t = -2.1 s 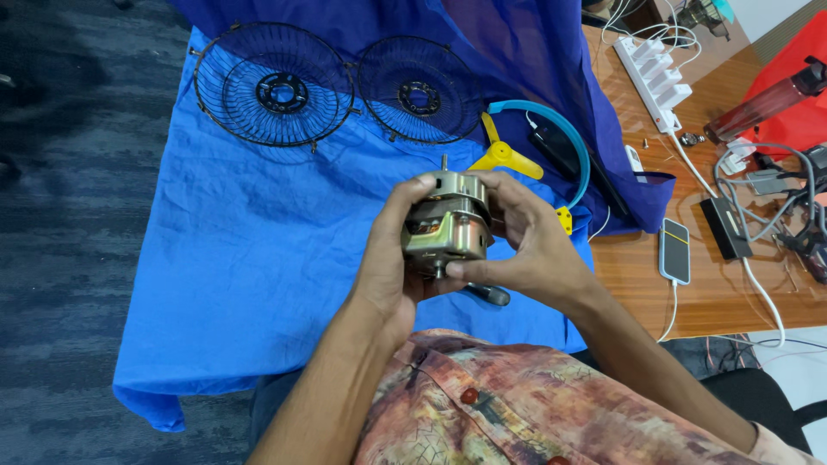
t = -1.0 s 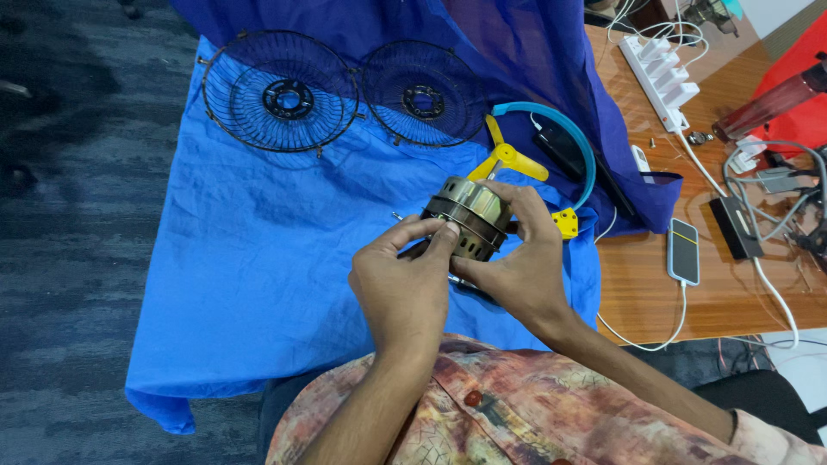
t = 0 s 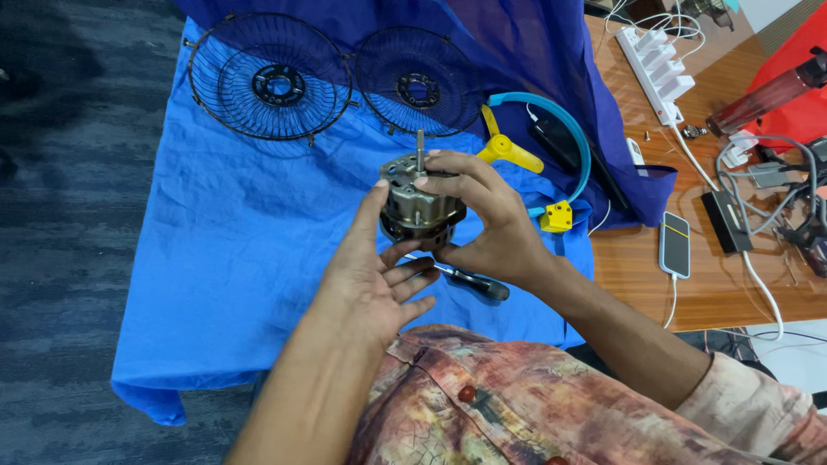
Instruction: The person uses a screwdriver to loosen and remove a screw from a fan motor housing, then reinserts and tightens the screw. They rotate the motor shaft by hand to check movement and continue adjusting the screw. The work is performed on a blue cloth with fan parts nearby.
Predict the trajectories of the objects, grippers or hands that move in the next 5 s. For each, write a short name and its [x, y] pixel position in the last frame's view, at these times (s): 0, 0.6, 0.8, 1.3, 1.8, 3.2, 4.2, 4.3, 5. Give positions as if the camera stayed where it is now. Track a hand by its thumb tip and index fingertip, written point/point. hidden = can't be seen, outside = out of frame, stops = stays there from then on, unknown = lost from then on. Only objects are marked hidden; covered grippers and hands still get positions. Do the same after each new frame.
metal fan motor: [421, 203] [415, 242] [420, 240] [434, 241] [415, 198] [461, 246] [503, 249] stops
left hand: [376, 187]/[421, 245] [375, 235]/[417, 270] [368, 235]/[406, 274] [354, 214]/[466, 229] [352, 200]/[425, 158] [374, 249]/[355, 247] [389, 261]/[394, 255] [386, 262]/[393, 255] [352, 239]/[349, 234]
right hand: [431, 250]/[420, 186] [440, 280]/[410, 210] [448, 277]/[417, 207] [483, 276]/[415, 197] [499, 191]/[444, 116] [476, 233]/[463, 220] [526, 252]/[479, 218] [528, 251]/[478, 214] [527, 248]/[483, 212]

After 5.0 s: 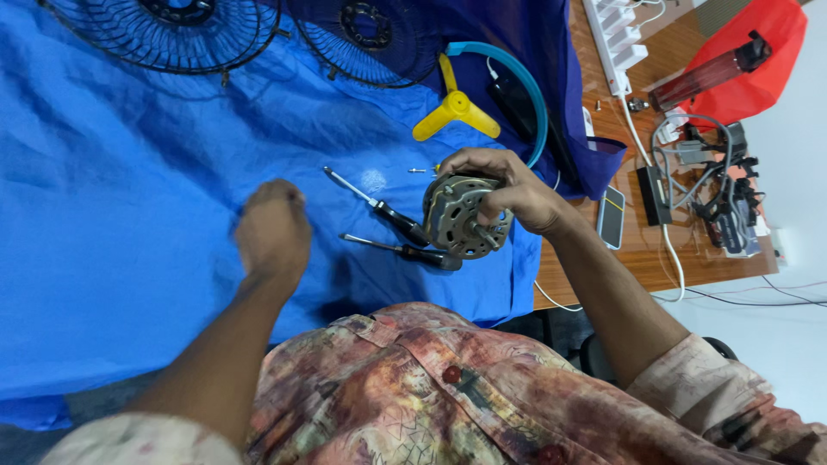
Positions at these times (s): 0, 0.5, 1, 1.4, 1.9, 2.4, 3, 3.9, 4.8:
metal fan motor: [467, 214] [457, 210] [458, 228] [459, 228] [446, 232] [443, 221] [440, 224] [449, 225] [439, 225]
small silver screw: hidden [243, 210] [428, 194] [428, 183] hidden hidden hidden hidden [402, 210]
left hand: [296, 202]/[292, 196] [242, 209]/[231, 207] [428, 193]/[421, 184] [423, 195]/[420, 181] [410, 203]/[406, 192] [403, 194]/[397, 182] [404, 198]/[398, 186] [406, 219]/[389, 222] [394, 214]/[399, 198]
right hand: [490, 222]/[444, 179] [481, 215]/[436, 176] [482, 225]/[426, 183] [485, 221]/[422, 181] [477, 216]/[405, 194] [478, 194]/[403, 177] [467, 199]/[394, 188] [469, 200]/[390, 198] [472, 192]/[385, 186]

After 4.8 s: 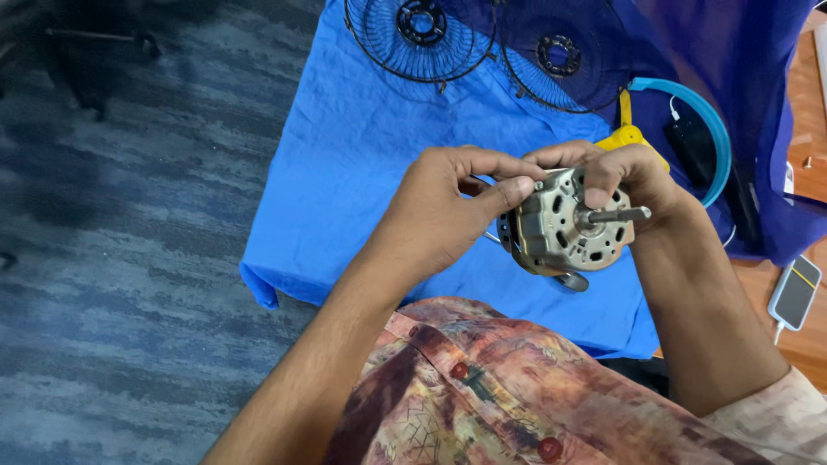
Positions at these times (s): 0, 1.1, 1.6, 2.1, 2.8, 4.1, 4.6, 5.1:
left hand: [532, 186]/[538, 177] [520, 168]/[516, 184] [522, 171]/[518, 168] [543, 178]/[536, 178] [545, 177]/[529, 175] [531, 178]/[531, 176] [523, 176]/[529, 169] [525, 165]/[523, 170]
right hand: [608, 194]/[521, 178] [593, 207]/[508, 179] [595, 202]/[510, 172] [612, 205]/[523, 177] [613, 209]/[532, 180] [604, 194]/[522, 169] [600, 188]/[516, 171] [597, 188]/[508, 167]

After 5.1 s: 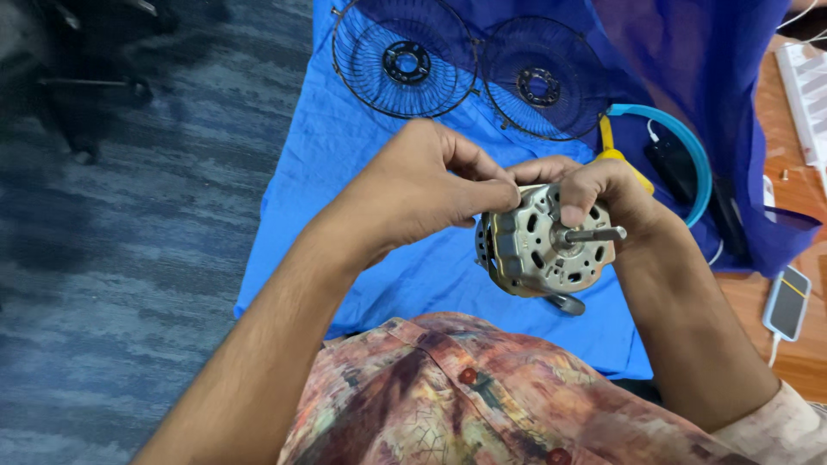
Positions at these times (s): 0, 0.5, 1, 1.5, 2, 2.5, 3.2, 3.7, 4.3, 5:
metal fan motor: [545, 239] [591, 226] [604, 240] [608, 240] [608, 238] [594, 233] [589, 222] [593, 222] [613, 222] [621, 220]
small silver screw: hidden [568, 177] [576, 181] [584, 185] [592, 189] hidden hidden hidden [594, 170] [605, 165]
left hand: [515, 197]/[513, 201] [553, 189]/[569, 171] [578, 192]/[581, 177] [586, 190]/[584, 180] [586, 187]/[584, 178] [575, 181]/[576, 168] [563, 178]/[558, 167] [574, 164]/[563, 160] [594, 156]/[591, 145] [607, 149]/[612, 138]
right hand: [586, 212]/[499, 195] [644, 194]/[548, 176] [672, 213]/[545, 193] [677, 209]/[551, 184] [675, 208]/[555, 185] [670, 204]/[547, 189] [646, 189]/[548, 171] [654, 187]/[549, 173] [692, 186]/[577, 169] [698, 187]/[571, 158]

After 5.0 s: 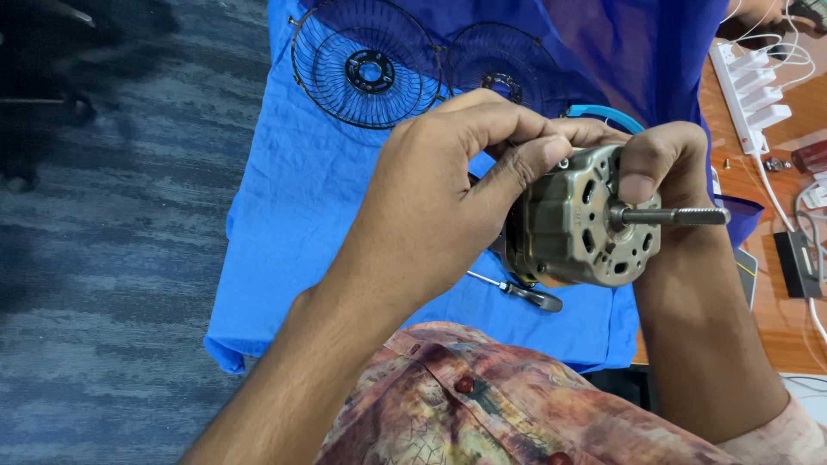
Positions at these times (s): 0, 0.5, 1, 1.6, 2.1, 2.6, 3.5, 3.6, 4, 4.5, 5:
metal fan motor: [583, 217] [583, 216] [584, 215] [581, 226] [587, 215] [581, 216] [570, 206] [570, 210] [559, 201] [548, 203] [527, 210]
small silver screw: [563, 164] [566, 163] [568, 162] [569, 159] [569, 158] [557, 161] [541, 151] [542, 156] [530, 143] hidden hidden
left hand: [565, 149]/[569, 136] [564, 150]/[566, 141] [571, 143]/[579, 132] [556, 178]/[558, 165] [558, 146]/[571, 140] [559, 108]/[566, 112] [613, 305]/[558, 119] [618, 311]/[523, 91] [586, 312]/[521, 101] [556, 289]/[512, 139] [543, 290]/[491, 137]
right hand: [654, 180]/[531, 155] [649, 178]/[526, 149] [653, 176]/[536, 151] [654, 167]/[540, 141] [657, 173]/[548, 145] [656, 167]/[548, 138] [632, 160]/[551, 133] [640, 171]/[533, 155] [616, 169]/[545, 154] [591, 163]/[518, 153] [552, 172]/[501, 174]

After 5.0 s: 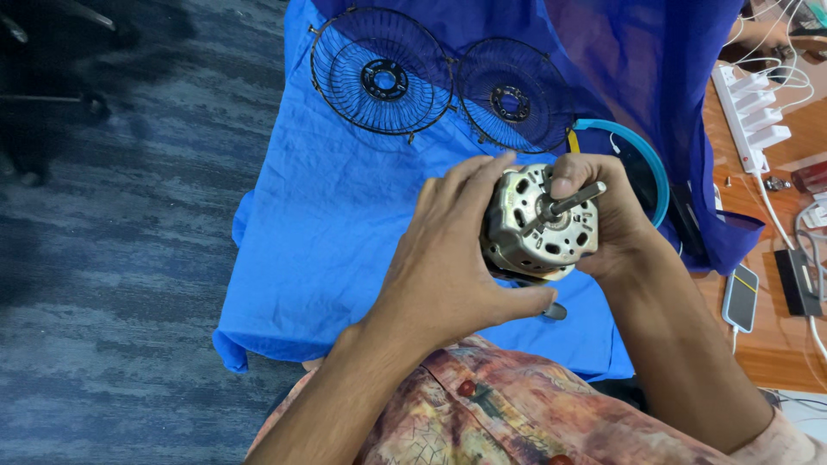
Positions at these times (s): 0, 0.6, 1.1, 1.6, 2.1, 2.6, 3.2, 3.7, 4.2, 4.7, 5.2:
metal fan motor: [539, 221] [529, 220] [517, 218] [516, 221] [513, 228] [515, 224] [510, 225] [504, 223] [497, 216] [482, 222] [490, 219]
small silver screw: hidden hidden hidden hidden hidden hidden hidden hidden [483, 172] [474, 180] [464, 187]
left hand: [553, 298]/[508, 150] [541, 280]/[494, 176] [534, 276]/[488, 168] [530, 283]/[492, 167] [531, 286]/[468, 161] [536, 278]/[481, 178] [530, 288]/[478, 161] [520, 287]/[458, 165] [528, 274]/[473, 154] [521, 273]/[470, 162] [490, 267]/[469, 167]
right hand: [563, 185]/[513, 186] [551, 184]/[524, 189] [533, 183]/[528, 185] [525, 187]/[522, 188] [529, 203]/[518, 201] [530, 197]/[502, 189] [525, 200]/[521, 196] [519, 200]/[492, 185] [499, 212]/[492, 172] [481, 222]/[486, 180] [473, 225]/[484, 186]

